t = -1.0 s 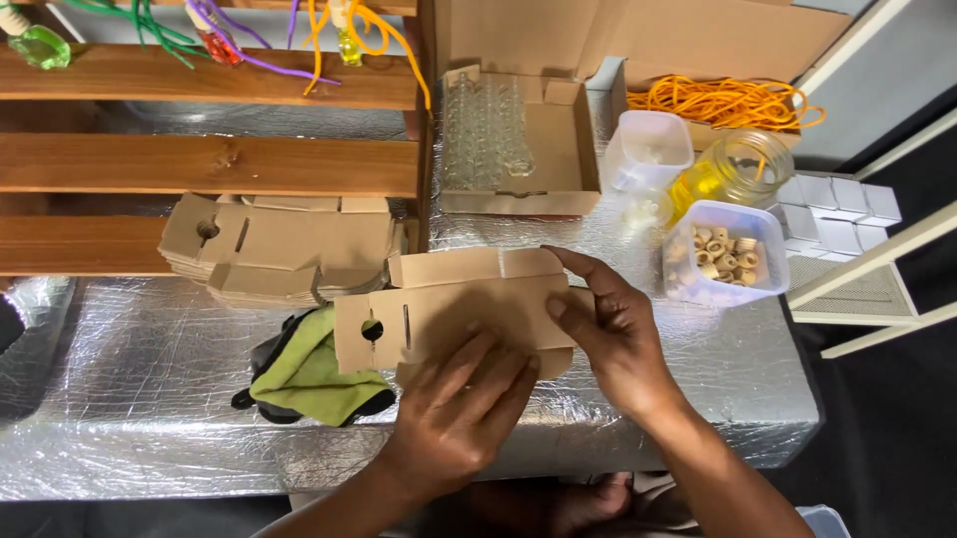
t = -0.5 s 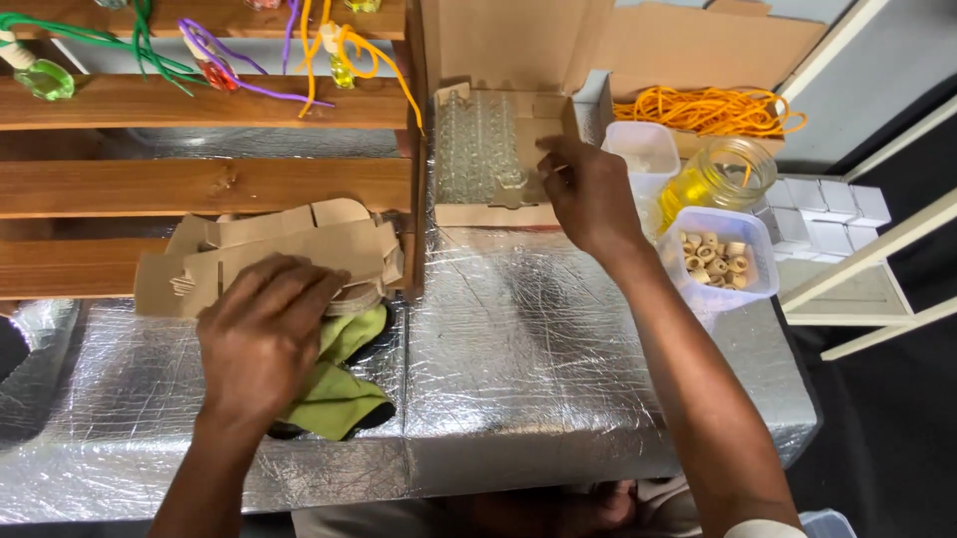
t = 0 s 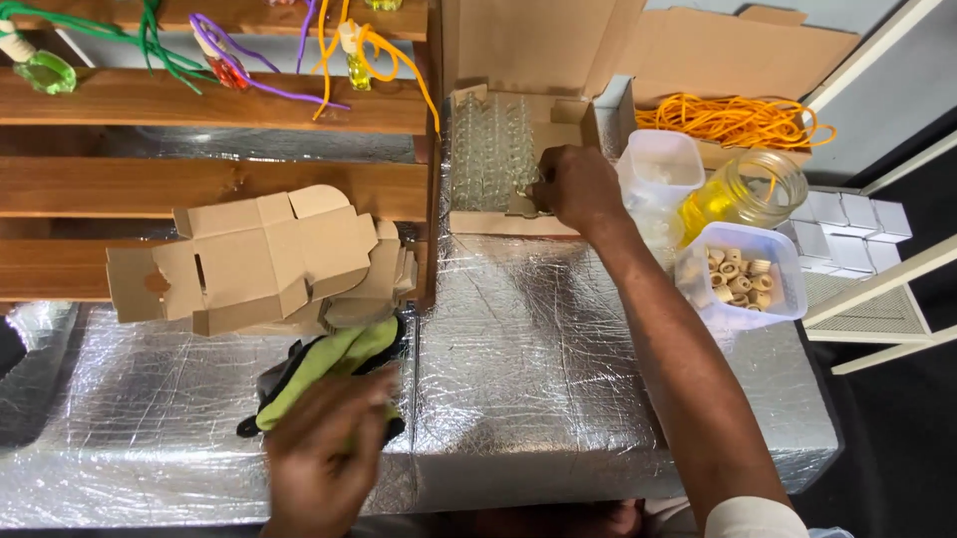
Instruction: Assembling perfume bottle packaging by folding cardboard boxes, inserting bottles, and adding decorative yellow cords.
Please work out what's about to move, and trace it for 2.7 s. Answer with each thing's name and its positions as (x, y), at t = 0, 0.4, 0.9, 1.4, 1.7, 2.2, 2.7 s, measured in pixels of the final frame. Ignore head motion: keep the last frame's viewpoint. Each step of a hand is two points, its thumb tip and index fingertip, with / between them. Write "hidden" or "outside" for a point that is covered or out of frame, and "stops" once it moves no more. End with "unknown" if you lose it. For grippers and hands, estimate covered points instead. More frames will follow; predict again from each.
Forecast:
small clear glass bottle: (529, 185) (493, 323) (351, 456) (292, 437) (301, 433) (316, 433) hidden
green and black cloth: (326, 371) (326, 371) (326, 371) (318, 400) (321, 397) (336, 396) (606, 350)
left hand: (377, 400)/(391, 375) (484, 350)/(478, 290) (335, 455)/(355, 421) (313, 434)/(293, 406) (316, 430)/(300, 402) (336, 437)/(315, 402) (546, 296)/(554, 287)
right hand: (537, 190)/(546, 185) (496, 331)/(499, 324) (429, 379)/(396, 372) (406, 343)/(377, 336) (397, 337)/(386, 344) (405, 359)/(404, 354) (562, 221)/(566, 232)

